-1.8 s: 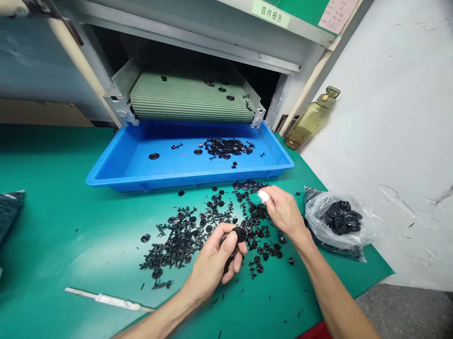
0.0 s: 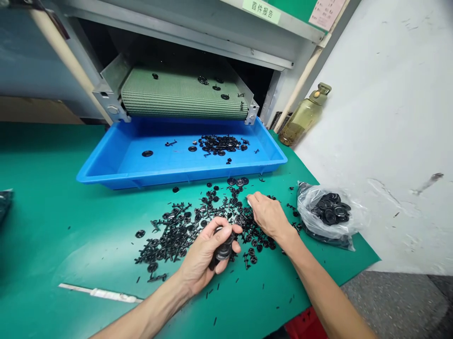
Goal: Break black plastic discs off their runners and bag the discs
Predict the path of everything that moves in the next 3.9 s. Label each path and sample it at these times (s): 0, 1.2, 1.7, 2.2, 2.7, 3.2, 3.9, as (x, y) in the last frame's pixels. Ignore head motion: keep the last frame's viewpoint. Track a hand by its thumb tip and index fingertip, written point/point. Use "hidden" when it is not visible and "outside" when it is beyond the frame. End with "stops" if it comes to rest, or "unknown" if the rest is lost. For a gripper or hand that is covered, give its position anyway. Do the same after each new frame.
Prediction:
handful of large black plastic discs: (223, 248) (236, 239) (220, 244) (228, 244) (221, 241) (226, 247) (222, 248)
left hand: (230, 224)/(228, 227) (237, 233)/(239, 242) (226, 222)/(223, 228) (236, 227)/(242, 226) (223, 219)/(231, 230) (236, 230)/(235, 241) (227, 221)/(233, 234)
right hand: (255, 204)/(247, 202) (247, 212)/(239, 214) (249, 193)/(242, 188) (237, 222)/(233, 227) (249, 201)/(240, 196) (238, 224)/(232, 228) (234, 191)/(229, 183)

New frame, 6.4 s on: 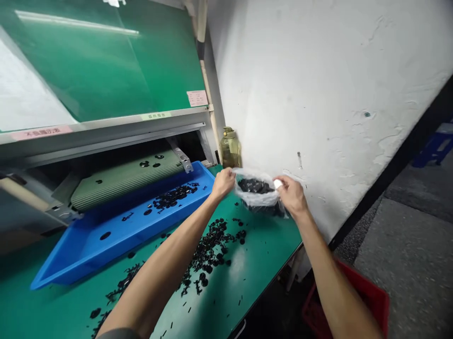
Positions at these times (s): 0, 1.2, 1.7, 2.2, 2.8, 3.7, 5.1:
clear plastic bag of large black discs: (258, 193) (240, 215) stops
thin metal file with white taped grip: outside outside outside outside (210, 261) (209, 282) (214, 317)
pile of black discs and runners: (195, 259) (195, 259) (195, 259) (195, 259) (202, 249) (196, 253) (196, 253)
small black plastic disc: hidden hidden hidden hidden hidden (159, 311) (155, 338)
left hand: (238, 177)/(235, 174) (175, 265)/(189, 253) outside outside (155, 270)/(167, 257) (158, 312)/(166, 299) outside/(161, 326)
right hand: (277, 186)/(270, 182) (251, 210)/(252, 207) outside outside (202, 263)/(194, 263) (200, 286)/(185, 283) outside/(205, 314)

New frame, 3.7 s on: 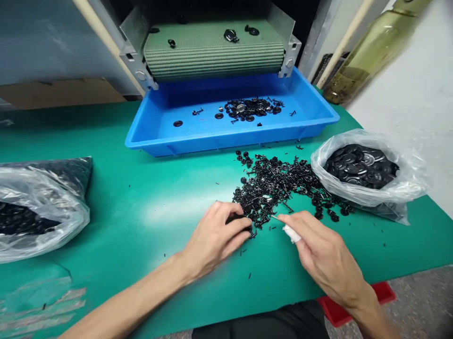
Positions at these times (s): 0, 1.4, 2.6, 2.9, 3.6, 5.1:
thin metal file with white taped grip: (301, 229) (308, 271) (312, 263) (312, 262) (319, 260) (294, 230)
small black plastic disc: (244, 225) (261, 265) (260, 240) (260, 240) (262, 250) hidden
left hand: (244, 226)/(251, 218) (265, 271)/(263, 253) (262, 243)/(261, 235) (262, 243)/(262, 236) (265, 256)/(263, 248) (255, 239)/(263, 247)
right hand: (301, 234)/(277, 217) (334, 310)/(316, 272) (293, 256)/(273, 250) (287, 256)/(271, 249) (281, 253)/(269, 249) (268, 218)/(259, 218)

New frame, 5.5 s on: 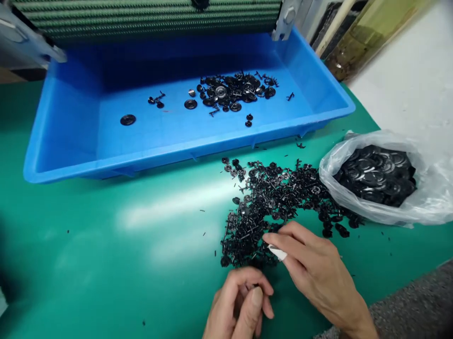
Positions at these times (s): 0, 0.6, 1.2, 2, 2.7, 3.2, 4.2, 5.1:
thin metal file with white taped grip: (297, 254) (311, 303) (327, 271) (297, 321) (312, 325) (320, 329) (301, 299) (295, 334)
small black plastic disc: hidden (270, 287) (254, 294) hidden hidden hidden hidden hidden
small black plastic disc: hidden hidden hidden (242, 283) (249, 290) (249, 297) hidden hidden
left hand: (256, 293)/(266, 289) (270, 297)/(266, 288) (253, 284)/(256, 277) (240, 289)/(245, 270) (247, 293)/(250, 279) (251, 299)/(247, 293) (225, 283)/(229, 277) (227, 295)/(234, 282)
right hand: (285, 246)/(262, 240) (290, 284)/(266, 278) (316, 257)/(290, 233) (274, 296)/(245, 281) (276, 309)/(266, 312) (273, 309)/(264, 304) (262, 271)/(253, 260) (264, 319)/(245, 299)

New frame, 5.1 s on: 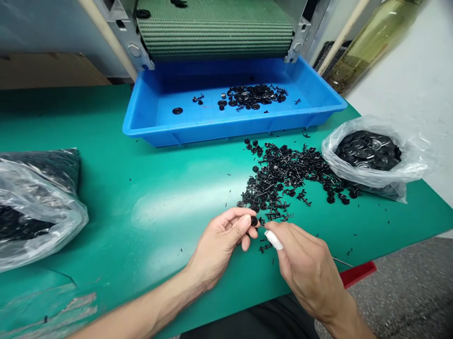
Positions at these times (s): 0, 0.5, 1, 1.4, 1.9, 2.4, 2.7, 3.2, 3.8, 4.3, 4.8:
thin metal file with white taped grip: (304, 245) (314, 239) (304, 240) (301, 231) (302, 239) (307, 244) (308, 249) (312, 253) (297, 243) (292, 233) (289, 242)
left hand: (253, 216)/(256, 216) (259, 222)/(261, 223) (249, 211)/(248, 212) (247, 210)/(249, 212) (251, 214)/(256, 214) (254, 220)/(255, 213) (257, 226)/(249, 220) (256, 222)/(248, 222) (250, 211)/(245, 211) (232, 201)/(235, 204) (248, 213)/(253, 212)
right hand: (280, 237)/(264, 229) (275, 234)/(262, 226) (275, 214)/(268, 206) (275, 212)/(264, 206) (286, 232)/(265, 213) (279, 235)/(264, 230) (277, 236)/(268, 245) (270, 235)/(262, 237) (278, 226)/(265, 219) (261, 213)/(257, 212) (275, 230)/(250, 214)

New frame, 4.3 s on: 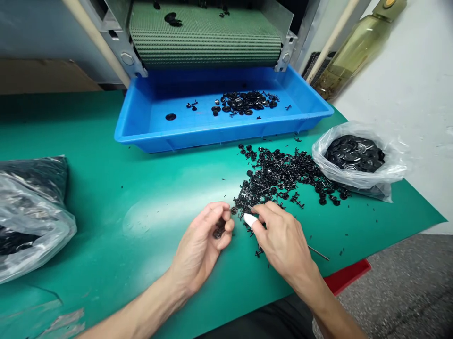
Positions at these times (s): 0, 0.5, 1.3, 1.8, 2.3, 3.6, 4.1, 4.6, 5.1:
thin metal file with white taped grip: (287, 235) (283, 244) (288, 251) (309, 230) (295, 235) (301, 231) (291, 245) (292, 243) (307, 246)
left hand: (226, 206)/(230, 209) (243, 217)/(248, 216) (243, 218)/(244, 217) (240, 213)/(239, 213) (241, 216)/(241, 214) (239, 214)/(245, 215) (244, 213)/(251, 221) (251, 222)/(259, 218) (254, 224)/(255, 225)
right hand: (256, 216)/(252, 216) (269, 233)/(244, 218) (262, 233)/(247, 227) (282, 204)/(274, 197) (278, 217)/(260, 209) (278, 209)/(270, 206) (273, 230)/(254, 224) (271, 234)/(246, 216) (280, 238)/(263, 232)

